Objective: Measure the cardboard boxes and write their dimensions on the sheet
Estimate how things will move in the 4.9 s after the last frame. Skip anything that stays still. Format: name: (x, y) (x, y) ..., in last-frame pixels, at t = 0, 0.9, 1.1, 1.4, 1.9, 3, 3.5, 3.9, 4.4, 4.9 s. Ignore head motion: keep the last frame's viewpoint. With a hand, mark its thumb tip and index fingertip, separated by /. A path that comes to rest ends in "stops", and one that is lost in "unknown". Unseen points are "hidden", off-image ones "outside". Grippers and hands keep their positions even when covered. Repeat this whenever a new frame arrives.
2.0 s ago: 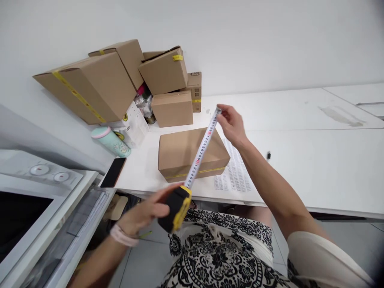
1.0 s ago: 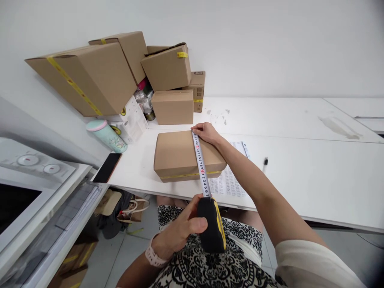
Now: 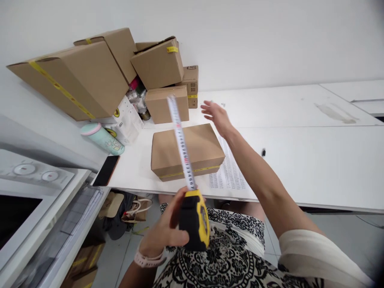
yellow and black tape measure: (194, 220) (147, 178) (154, 187) (210, 231) (224, 223) (230, 230) stops
small cardboard box with yellow tape: (187, 152) (196, 151) stops
left hand: (185, 236)/(192, 189) (130, 180)/(141, 158) (138, 196)/(151, 161) (196, 235)/(213, 193) (216, 215)/(224, 200) (228, 235)/(230, 201) (228, 235)/(231, 201) (228, 235)/(230, 202) stops
right hand: (209, 106)/(201, 108) (231, 141)/(228, 140) (229, 136)/(229, 128) (226, 114)/(221, 111) unknown

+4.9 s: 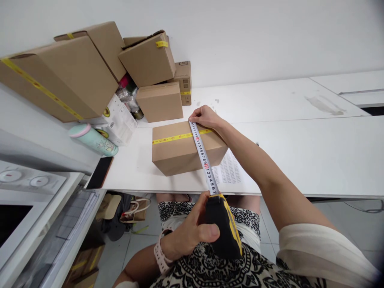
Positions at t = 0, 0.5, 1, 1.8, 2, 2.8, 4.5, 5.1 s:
yellow and black tape measure: (223, 226) (223, 226) (223, 226) (223, 226) (223, 226) (131, 197) hidden (166, 126)
small cardboard box with yellow tape: (188, 147) (188, 147) (188, 147) (188, 147) (188, 147) (188, 147) hidden (167, 149)
pen with black cap: (257, 144) (257, 144) (257, 144) (257, 144) (257, 144) hidden (259, 152) (264, 123)
left hand: (221, 232)/(223, 200) (221, 232)/(223, 199) (221, 232)/(223, 200) (220, 231)/(223, 198) (220, 232)/(223, 197) (116, 205)/(132, 167) unknown
right hand: (190, 120)/(191, 122) (190, 120)/(191, 122) (188, 121)/(191, 122) (190, 120)/(190, 122) (189, 120)/(190, 122) (223, 109)/(217, 117) (257, 152)/(258, 147) (257, 114)/(250, 121)

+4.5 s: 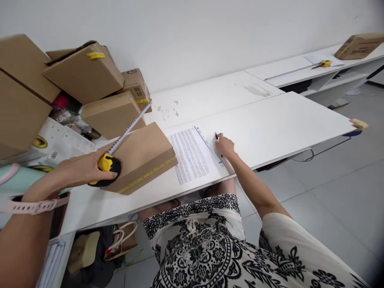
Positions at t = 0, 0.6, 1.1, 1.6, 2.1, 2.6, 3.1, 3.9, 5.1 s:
pen with black cap: (218, 142) (211, 117) (201, 112) stops
right hand: (218, 142)/(218, 137) (206, 110)/(203, 117) (191, 121)/(193, 124) (194, 124)/(197, 124) stops

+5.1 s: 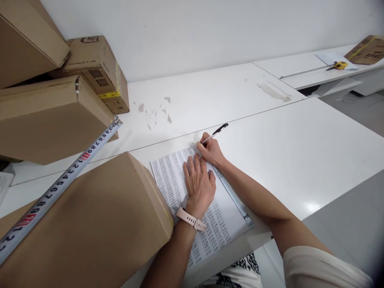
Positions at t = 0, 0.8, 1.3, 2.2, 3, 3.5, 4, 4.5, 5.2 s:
pen with black cap: (214, 134) (215, 133) (215, 133) (216, 132) (217, 132) (218, 132) (218, 132) (222, 154) (227, 167)
right hand: (199, 145)/(203, 145) (200, 144)/(204, 145) (200, 144)/(204, 145) (201, 144)/(204, 145) (201, 143)/(205, 144) (201, 143)/(205, 144) (201, 143)/(205, 145) (217, 145)/(210, 141) (234, 162)/(225, 148)

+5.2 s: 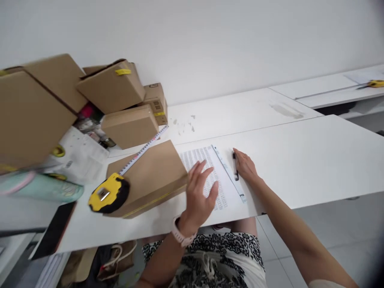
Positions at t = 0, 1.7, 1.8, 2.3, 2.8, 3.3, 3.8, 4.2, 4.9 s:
yellow and black tape measure: (109, 194) (69, 202) (72, 200) (60, 210) (64, 207) (59, 210) (60, 210) (82, 260) (168, 248)
small cardboard box with yellow tape: (146, 180) (146, 180) (146, 180) (144, 184) (133, 195) stops
pen with black cap: (235, 165) (231, 172) stops
left hand: (211, 179)/(211, 168) (62, 188)/(68, 192) (67, 187)/(78, 191) (61, 194)/(72, 197) unknown
right hand: (239, 160)/(233, 149) (188, 158)/(181, 150) (186, 159)/(179, 150) (172, 171)/(171, 159) (173, 172)/(171, 154) (174, 171)/(171, 153) (174, 172)/(171, 156) (167, 141)/(165, 128) (147, 150)/(144, 151)

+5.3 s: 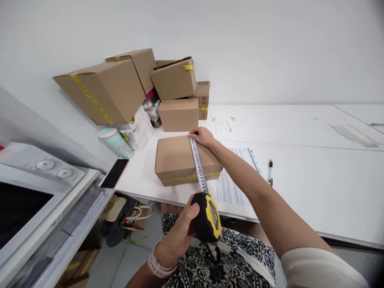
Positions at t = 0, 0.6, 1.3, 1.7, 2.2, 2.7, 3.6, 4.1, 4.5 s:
yellow and black tape measure: (206, 217) (205, 218) (188, 219) (156, 197) (149, 174) (198, 227) (203, 223) (205, 226) (201, 226)
small cardboard box with yellow tape: (188, 160) (188, 160) (188, 160) (190, 158) (196, 156) stops
left hand: (197, 203)/(207, 195) (194, 204)/(204, 193) (176, 218)/(182, 191) (145, 198)/(149, 182) (133, 173)/(148, 159) (183, 209)/(201, 196) (192, 203)/(215, 206) (194, 205)/(209, 196) (190, 207)/(208, 200)
right hand: (190, 135)/(190, 137) (190, 134)/(191, 137) (215, 116)/(208, 116) (231, 158)/(219, 158) (225, 149)/(225, 141) (215, 123)/(210, 124) (197, 130)/(200, 132) stops

